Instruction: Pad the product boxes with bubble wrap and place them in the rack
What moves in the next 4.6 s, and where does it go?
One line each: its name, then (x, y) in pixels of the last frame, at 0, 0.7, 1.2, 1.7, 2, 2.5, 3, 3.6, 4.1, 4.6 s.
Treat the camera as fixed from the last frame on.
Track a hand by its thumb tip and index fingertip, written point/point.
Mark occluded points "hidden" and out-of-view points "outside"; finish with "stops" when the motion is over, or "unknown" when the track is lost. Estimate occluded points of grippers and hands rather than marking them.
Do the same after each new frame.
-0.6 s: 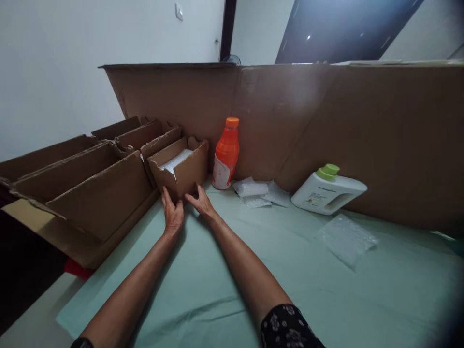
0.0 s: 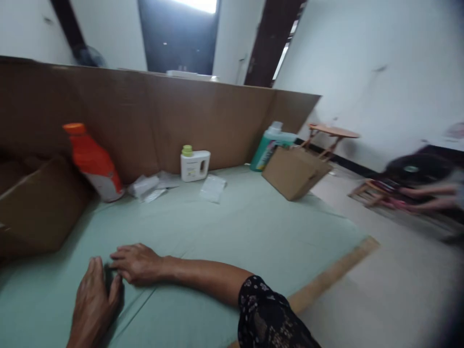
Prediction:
cardboard box with white product box printed with brown squares: (296, 172) (303, 178) (217, 252) (185, 221) (191, 218) (187, 224) stops
clear bubble wrap sheet: (145, 186) (145, 186) (145, 186) (145, 186) (146, 184) (79, 236) (178, 306) (190, 299) (183, 305) (183, 305)
clear bubble wrap sheet: (213, 188) (213, 188) (213, 188) (213, 188) (213, 188) (213, 188) (213, 188) (213, 188) (219, 185) (242, 240)
left hand: (121, 274)/(104, 253) (152, 289)/(147, 271) (172, 285)/(146, 257) (156, 261)/(154, 241) (137, 191)/(134, 194) (94, 240)/(90, 242) (176, 340)/(193, 300) outside/(177, 329) unknown
right hand: (117, 276)/(109, 277) (300, 168)/(306, 176) (248, 244)/(242, 251) (225, 220)/(216, 210) (236, 214)/(233, 213) (229, 221)/(227, 223) (221, 308)/(212, 294) (226, 257)/(220, 248) (223, 204)/(220, 207) (259, 276)/(257, 284)

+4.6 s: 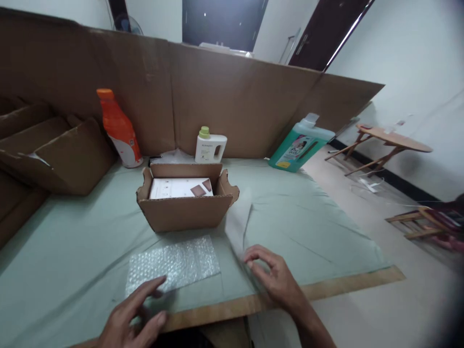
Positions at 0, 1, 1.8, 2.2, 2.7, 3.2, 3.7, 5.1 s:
cardboard box with white product box printed with brown squares: (186, 198) (186, 198) (186, 198) (187, 195) (176, 176) stops
clear bubble wrap sheet: (173, 266) (181, 266) (186, 263) (178, 263) (178, 263) (180, 276) (190, 284) (197, 255)
clear bubble wrap sheet: (238, 224) (191, 261) (199, 256) (198, 255) (198, 255) (192, 269) (192, 273) (199, 249)
right hand: (246, 259)/(241, 265) (221, 258)/(225, 241) (196, 277)/(186, 261) (216, 222)/(220, 210) (205, 198)/(204, 187) (210, 247)/(206, 245) (200, 243)/(192, 227) (204, 288)/(194, 283)

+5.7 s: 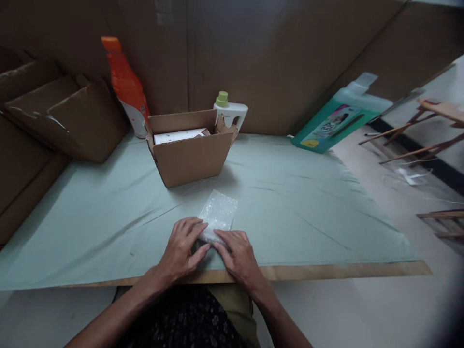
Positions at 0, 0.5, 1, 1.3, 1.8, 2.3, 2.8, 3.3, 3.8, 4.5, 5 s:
cardboard box with white product box printed with brown squares: (191, 148) (191, 148) (191, 148) (191, 148) (194, 141) (182, 175) (177, 174) (177, 175) (175, 175) (203, 186) (153, 181)
clear bubble wrap sheet: (216, 218) (212, 211) (204, 239) (206, 244) (220, 228) (236, 151) (215, 164) (217, 169) (217, 167) (243, 183) (187, 163)
clear bubble wrap sheet: (218, 215) (214, 209) (204, 239) (206, 244) (221, 229) (237, 152) (215, 164) (217, 169) (217, 167) (243, 183) (187, 163)
left hand: (205, 239)/(208, 224) (198, 224)/(193, 210) (202, 243)/(203, 231) (206, 256)/(209, 242) (181, 152)/(186, 136) (151, 193)/(168, 196) (153, 189)/(167, 192) (152, 190)/(167, 192) (139, 201)/(107, 168) (173, 208)/(165, 196) (126, 213)/(109, 201)
right hand: (217, 242)/(211, 233) (217, 230)/(212, 218) (212, 243)/(215, 226) (206, 254)/(205, 237) (228, 225)/(231, 224) (251, 143)/(250, 142) (223, 164)/(222, 164) (219, 171)/(217, 171) (258, 175)/(260, 166) (226, 207)/(232, 199) (180, 195)/(184, 179)

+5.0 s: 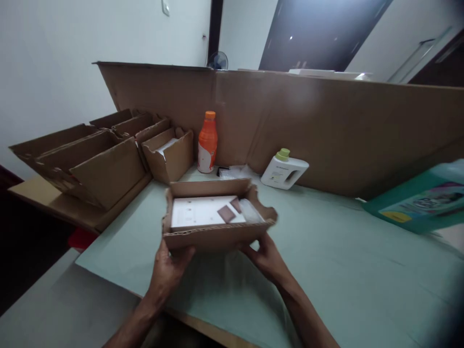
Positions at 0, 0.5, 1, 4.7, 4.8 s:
cardboard box with white product box printed with brown squares: (214, 218) (129, 201) (130, 185) stops
clear bubble wrap sheet: (250, 212) (154, 171) (147, 161) hidden hidden
clear bubble wrap sheet: (250, 212) (154, 171) (147, 161) hidden hidden
left hand: (192, 243)/(176, 225) (130, 224)/(106, 216) (138, 217)/(111, 206) (110, 151)/(105, 150) (113, 127)/(111, 127)
right hand: (238, 241)/(240, 225) (165, 197)/(166, 179) (158, 213)/(158, 201) (227, 179)/(227, 179) (212, 170)/(213, 161)

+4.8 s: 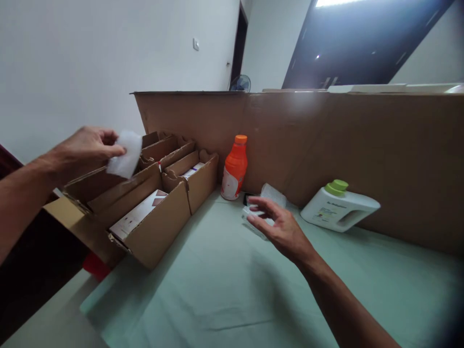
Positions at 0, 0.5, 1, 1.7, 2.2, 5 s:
folded bubble wrap piece: (125, 155) (277, 194) (265, 214) stops
folded bubble wrap piece: hidden hidden (162, 151) (281, 198) (276, 202) hidden
rolled bubble wrap piece: hidden hidden hidden hidden (120, 148) (269, 202)
left hand: (136, 158)/(134, 157) (176, 152)/(173, 153) (165, 152)/(165, 151) (129, 169)/(124, 167) (117, 145)/(114, 144) unknown
right hand: (246, 214)/(245, 198) (267, 189)/(282, 174) (265, 201)/(280, 182) (271, 198)/(281, 190) (265, 202)/(271, 195) (264, 207)/(271, 193)

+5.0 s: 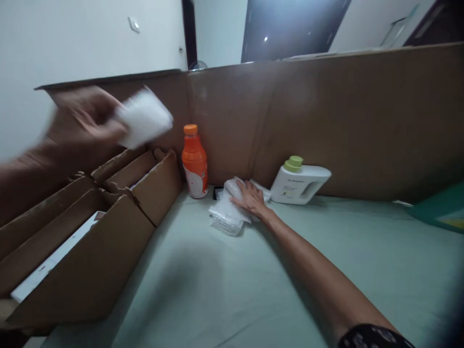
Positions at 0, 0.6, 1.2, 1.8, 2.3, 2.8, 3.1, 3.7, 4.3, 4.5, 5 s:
cardboard box with white product box printed with brown squares: (76, 259) (76, 259) (76, 259) (76, 259) (74, 255) (84, 259) (82, 263) (220, 331) (296, 275) (293, 271) (281, 278)
right hand: (231, 196)/(237, 179) (266, 240)/(263, 222) (244, 230)/(243, 214) (236, 323)/(228, 298) outside outside outside outside outside/(338, 327) outside/(333, 321) outside/(331, 326)

